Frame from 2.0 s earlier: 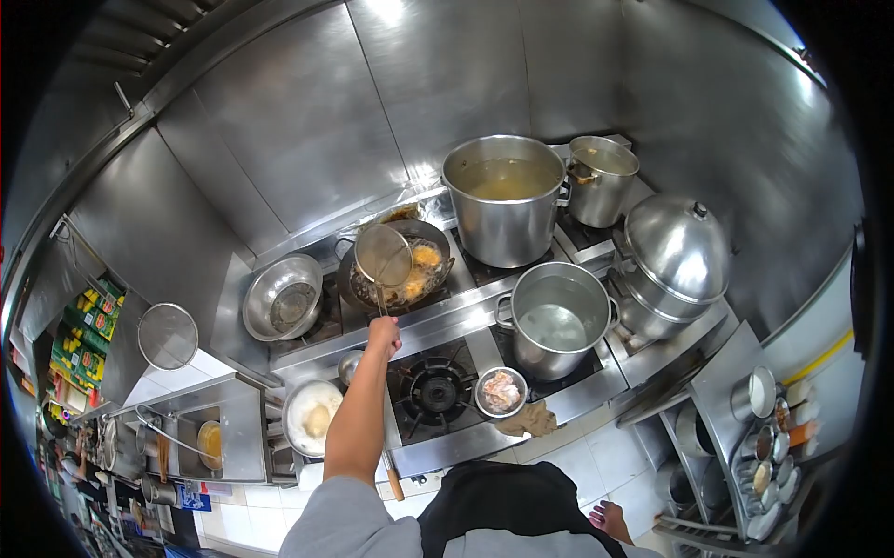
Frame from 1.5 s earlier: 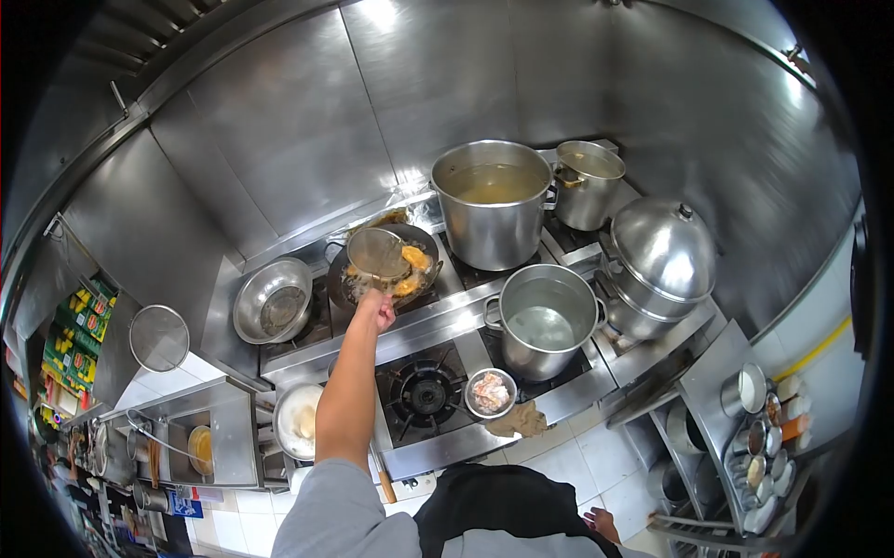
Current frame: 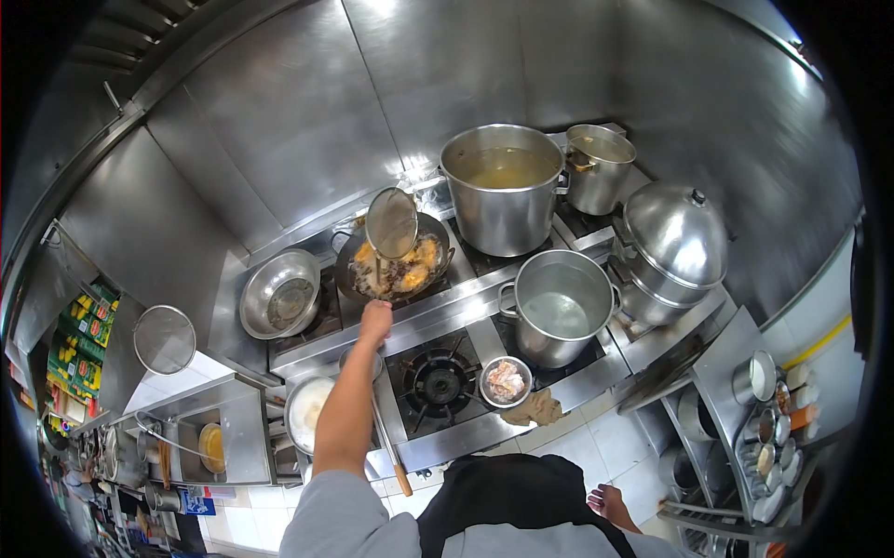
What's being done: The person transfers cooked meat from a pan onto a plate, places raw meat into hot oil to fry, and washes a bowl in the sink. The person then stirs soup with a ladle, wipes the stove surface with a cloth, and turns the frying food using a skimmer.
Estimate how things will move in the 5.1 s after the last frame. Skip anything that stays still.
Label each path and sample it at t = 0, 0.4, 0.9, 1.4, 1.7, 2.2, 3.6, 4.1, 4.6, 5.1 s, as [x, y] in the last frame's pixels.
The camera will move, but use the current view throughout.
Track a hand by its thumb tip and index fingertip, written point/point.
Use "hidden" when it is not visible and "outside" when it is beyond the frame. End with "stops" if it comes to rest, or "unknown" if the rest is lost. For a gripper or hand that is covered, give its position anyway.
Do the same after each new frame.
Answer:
wire mesh skimmer: [391, 225] [386, 255] [392, 249] [357, 236] [370, 241] [363, 236] [358, 269] [375, 269] [366, 249] [379, 248]
left hand: [386, 303]/[390, 305] [347, 321]/[352, 326] [339, 329]/[344, 333] [357, 298]/[360, 300] [368, 285]/[374, 286] [375, 278]/[379, 275] [326, 322]/[326, 324] [317, 327]/[314, 328] [335, 315]/[334, 321] [350, 298]/[356, 300]

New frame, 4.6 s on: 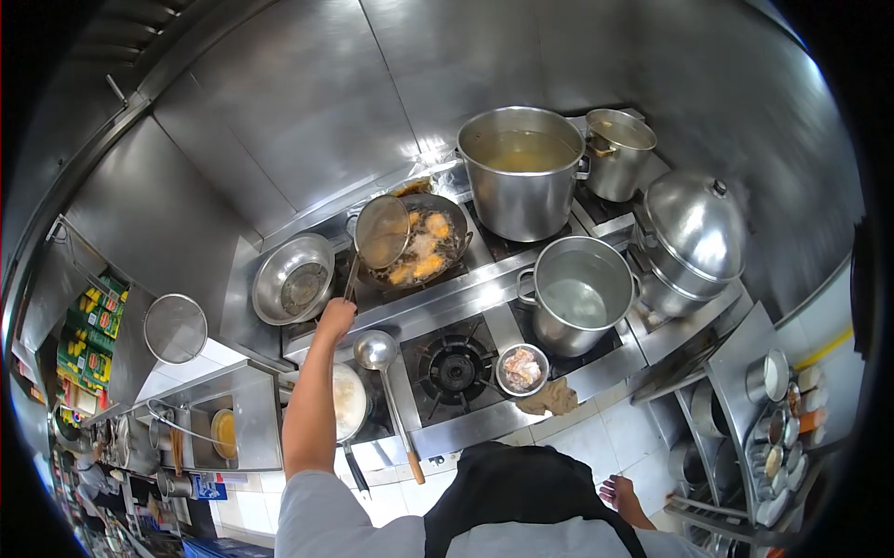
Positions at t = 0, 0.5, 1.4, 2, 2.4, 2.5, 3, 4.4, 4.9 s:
wire mesh skimmer: [381, 233] [393, 233] [415, 223] [377, 213] [376, 241] [377, 241] [364, 245] [399, 215] [313, 253]
left hand: [350, 301]/[349, 307] [365, 283]/[371, 285] [376, 286]/[378, 291] [347, 287]/[345, 288] [319, 254]/[317, 255] [323, 241]/[319, 243] [300, 215]/[301, 217] [369, 302]/[372, 294] [338, 306]/[342, 299]
right hand: [613, 473]/[609, 474] [614, 478]/[610, 478] [614, 472]/[610, 473] [612, 474]/[609, 475] [612, 474]/[608, 475] [610, 472]/[607, 472] [604, 485]/[601, 486] [581, 449]/[580, 448] [529, 397]/[525, 403]

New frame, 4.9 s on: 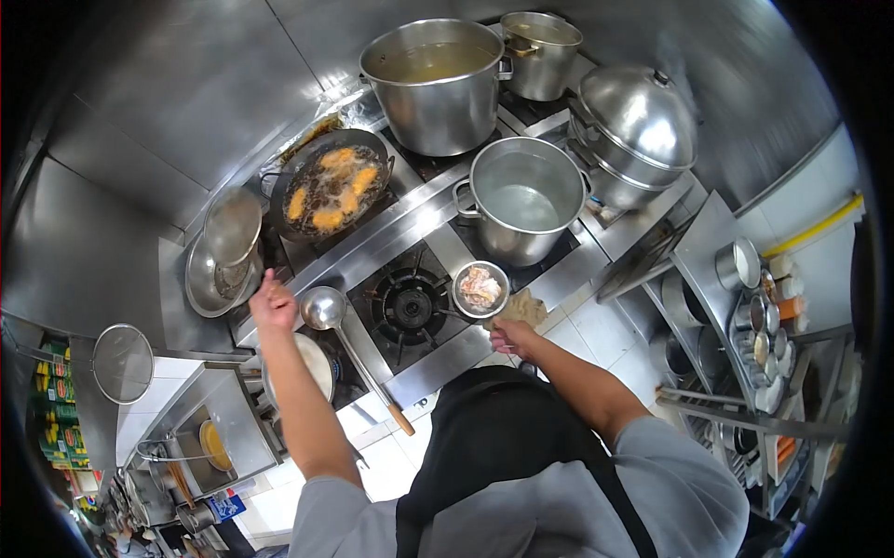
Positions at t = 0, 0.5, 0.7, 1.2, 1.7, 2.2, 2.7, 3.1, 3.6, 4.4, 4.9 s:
wire mesh skimmer: [233, 227] [227, 260] stops
small steel bowl: [481, 289] [476, 297] [464, 304] [394, 248] [358, 219] [381, 217] [367, 212] [358, 209] [375, 208] [355, 202] [375, 200]
floured raw meat piece: hidden hidden hidden [375, 243] [308, 187] [321, 187] hidden hidden hidden hidden hidden
floured raw meat piece: hidden hidden hidden hidden hidden hidden [356, 207] [339, 196] [308, 189] hidden hidden
floured raw meat piece: hidden hidden hidden hidden hidden hidden hidden hidden [385, 199] [316, 166] [312, 172]
left hand: [268, 274]/[270, 266] [417, 294]/[415, 290] [456, 298]/[446, 294] [368, 243]/[365, 245] [298, 186]/[297, 180] [314, 177]/[315, 175] [352, 217]/[350, 210] [325, 193]/[324, 187] [309, 176]/[305, 176] [313, 163]/[311, 156] [313, 156]/[311, 157]
right hand: [495, 317]/[493, 325] [485, 310]/[484, 309] [479, 317]/[481, 317] [416, 259]/[412, 259] [374, 229]/[372, 230] [395, 231]/[395, 232] [376, 223]/[376, 225] [370, 218]/[371, 220] [390, 218]/[392, 222] [370, 211]/[369, 215] [391, 213]/[394, 216]

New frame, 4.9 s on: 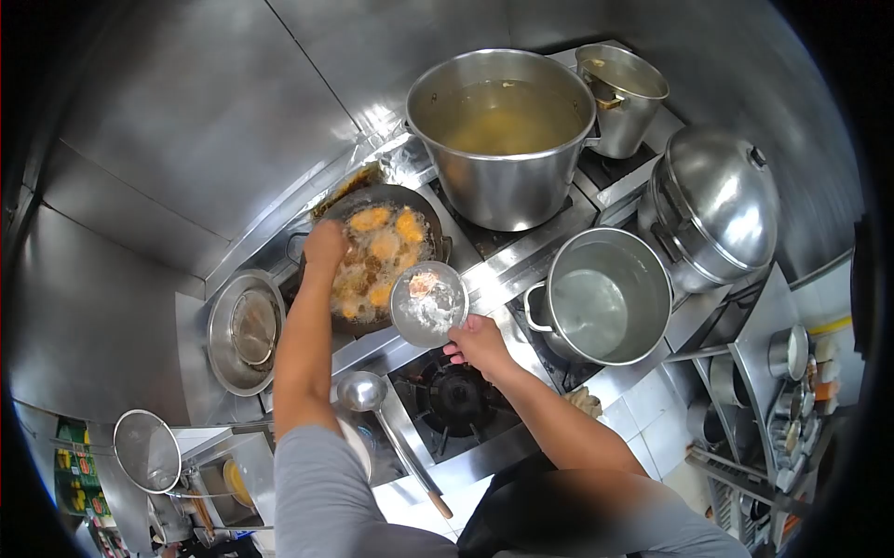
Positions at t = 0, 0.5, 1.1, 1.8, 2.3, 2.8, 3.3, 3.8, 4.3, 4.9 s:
small steel bowl: [429, 304] [411, 313] [477, 387] [517, 513] outside [240, 543] [203, 500] [203, 495] stops
floured raw meat piece: [422, 285] [399, 315] [333, 244] hidden hidden hidden hidden hidden hidden hidden
left hand: [349, 231]/[347, 231] [398, 310]/[396, 303] [337, 230]/[338, 222] outside outside outside [205, 543]/[208, 540] [185, 488]/[187, 488] [217, 502]/[216, 494] [206, 506]/[202, 500]
right hand: [450, 329]/[453, 331] [425, 337]/[433, 343] [504, 409]/[503, 407] [537, 528]/[533, 519] outside [253, 551]/[253, 549] [207, 500]/[208, 496] [205, 499]/[206, 495] [204, 494]/[206, 490] [208, 489]/[213, 484]

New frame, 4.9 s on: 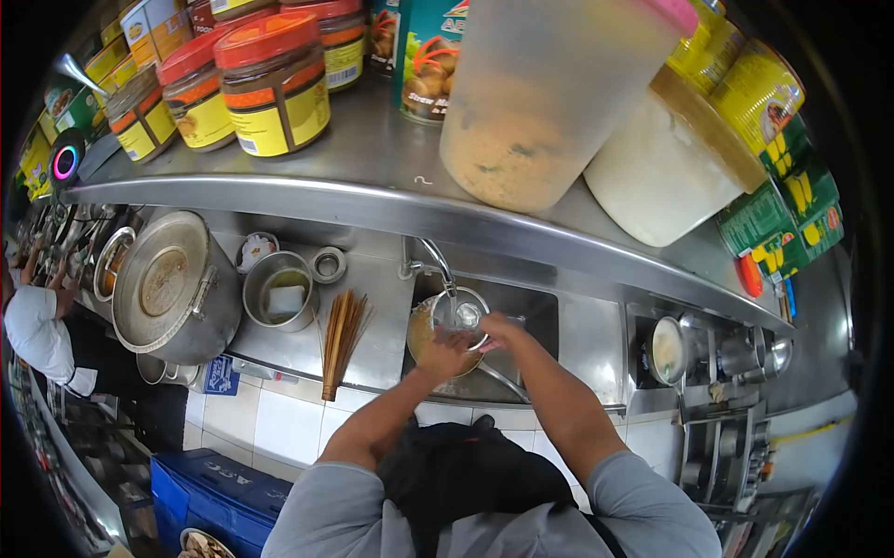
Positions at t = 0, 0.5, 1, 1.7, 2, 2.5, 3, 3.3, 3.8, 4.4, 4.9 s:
small steel bowl: [460, 317] [470, 323] [470, 320] [449, 327] [450, 334] [455, 335] [460, 343] stops
left hand: [469, 342]/[470, 326] [468, 347]/[476, 318] [478, 355]/[484, 337] [440, 315]/[433, 298] [446, 315]/[439, 305] [456, 310]/[449, 304] [463, 320]/[466, 309] [469, 326]/[465, 307] [474, 326]/[466, 308] [469, 324]/[464, 311] [462, 319]/[465, 315]
right hand: [476, 316]/[475, 312] [477, 333]/[473, 324] [502, 298]/[471, 311] [464, 331]/[461, 333] [461, 342]/[453, 341] [474, 343]/[469, 342] [477, 347]/[472, 340] [478, 346]/[474, 337] [480, 348]/[475, 336] [481, 352]/[477, 340] [477, 355]/[472, 349]

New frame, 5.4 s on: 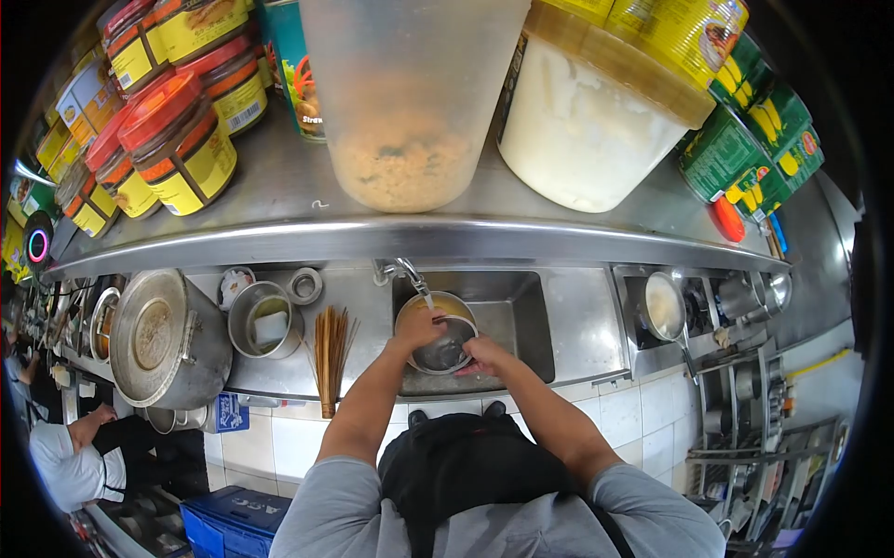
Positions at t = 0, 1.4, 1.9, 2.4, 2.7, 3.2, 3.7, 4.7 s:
small steel bowl: [444, 345] [479, 302] [521, 366] [595, 488] [669, 555] [712, 539] [712, 540] hidden
left hand: [446, 323]/[444, 312] [408, 283]/[413, 280] [432, 315]/[430, 328] [576, 392]/[571, 396] [609, 432]/[602, 433] [607, 432]/[601, 434] [707, 427]/[700, 429] [586, 534]/[578, 534]
right hand: [462, 347]/[457, 343] [495, 314]/[494, 282] [535, 370]/[535, 343] [595, 496]/[595, 496] outside/[673, 555] [708, 544]/[704, 545] [699, 500]/[694, 502] [679, 427]/[678, 427]

